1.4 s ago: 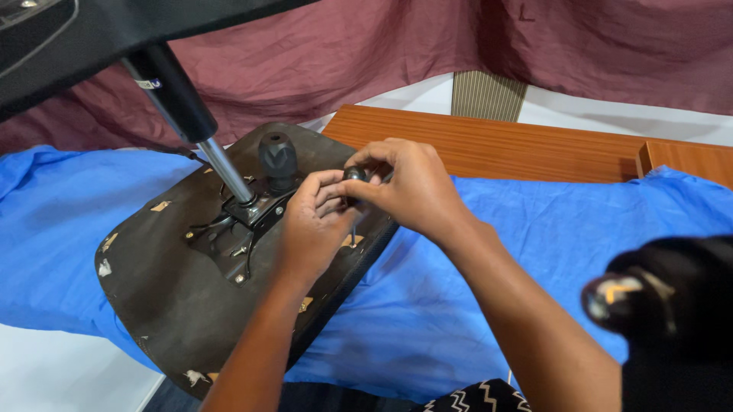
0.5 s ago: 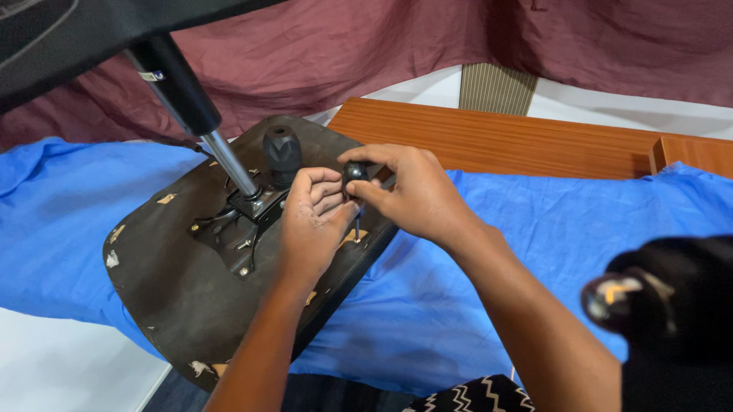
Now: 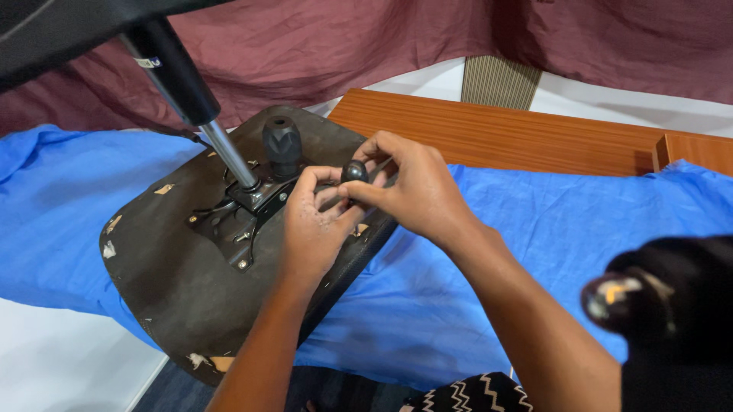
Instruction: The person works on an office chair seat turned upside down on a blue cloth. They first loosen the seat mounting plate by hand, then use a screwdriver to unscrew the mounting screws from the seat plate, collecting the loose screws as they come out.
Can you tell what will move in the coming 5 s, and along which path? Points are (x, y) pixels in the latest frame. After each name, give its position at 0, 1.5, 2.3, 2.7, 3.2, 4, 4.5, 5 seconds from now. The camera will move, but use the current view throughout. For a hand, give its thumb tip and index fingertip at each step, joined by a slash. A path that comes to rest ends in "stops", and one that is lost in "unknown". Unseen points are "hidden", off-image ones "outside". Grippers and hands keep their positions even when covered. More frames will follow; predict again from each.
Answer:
black-handled screwdriver: (354, 187) (355, 192) (350, 197) (351, 200) (352, 203) (357, 204) (361, 199) (358, 193)
left hand: (364, 204)/(344, 176) (360, 210)/(349, 182) (356, 217)/(345, 181) (353, 218)/(347, 189) (356, 221)/(351, 195) (355, 224)/(344, 196) (361, 218)/(352, 193) (366, 216)/(353, 187)
right hand: (349, 189)/(359, 159) (340, 193)/(362, 166) (341, 209)/(344, 178) (348, 211)/(337, 173) (347, 220)/(330, 174) (338, 213)/(346, 179) (351, 210)/(356, 177) (355, 202)/(358, 168)

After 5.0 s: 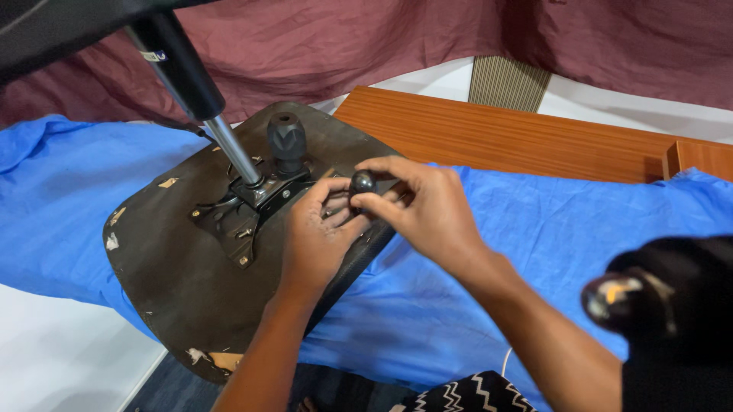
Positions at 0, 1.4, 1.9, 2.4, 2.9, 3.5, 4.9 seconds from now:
right hand: (359, 202)/(364, 168) (359, 217)/(352, 173) (365, 216)/(357, 170) (361, 218)/(358, 159) (351, 211)/(358, 174) (358, 211)/(341, 178) (345, 203)/(356, 171)

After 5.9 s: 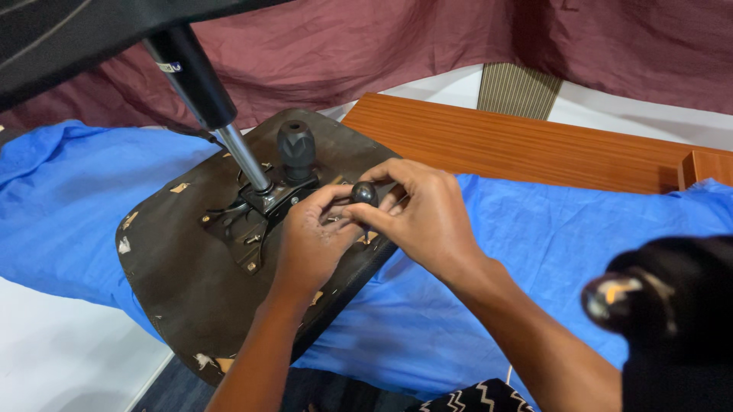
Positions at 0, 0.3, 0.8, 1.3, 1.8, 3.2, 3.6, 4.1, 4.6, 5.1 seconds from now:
black-handled screwdriver: (365, 201) (369, 203) (365, 206) (372, 203) (377, 199) (348, 194) (337, 201) (344, 196) (344, 200) (336, 201)
left hand: (369, 221)/(366, 193) (365, 221)/(366, 194) (370, 220)/(363, 196) (370, 218)/(367, 191) (372, 217)/(367, 194) (327, 179)/(327, 156) (351, 194)/(332, 164) (358, 194)/(349, 156) (348, 197)/(345, 176) (345, 201)/(325, 175)
right hand: (349, 214)/(369, 183) (367, 217)/(359, 185) (362, 221)/(351, 187) (363, 219)/(357, 188) (363, 217)/(374, 175) (339, 207)/(358, 179) (337, 221)/(336, 189) (343, 217)/(343, 188) (344, 222)/(343, 192) (335, 222)/(335, 195)

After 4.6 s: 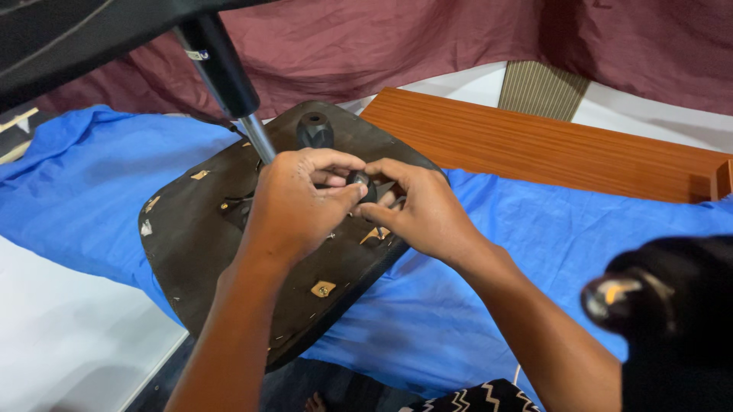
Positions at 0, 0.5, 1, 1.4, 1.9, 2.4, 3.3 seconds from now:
black-handled screwdriver: (361, 191) (352, 191) (356, 190) (365, 192) (365, 190) (357, 191) (377, 188)
left hand: (365, 188)/(362, 166) (362, 192)/(342, 165) (362, 190)/(349, 171) (370, 189)/(356, 175) (369, 192)/(362, 172) (364, 190)/(359, 162) (379, 184)/(375, 153)

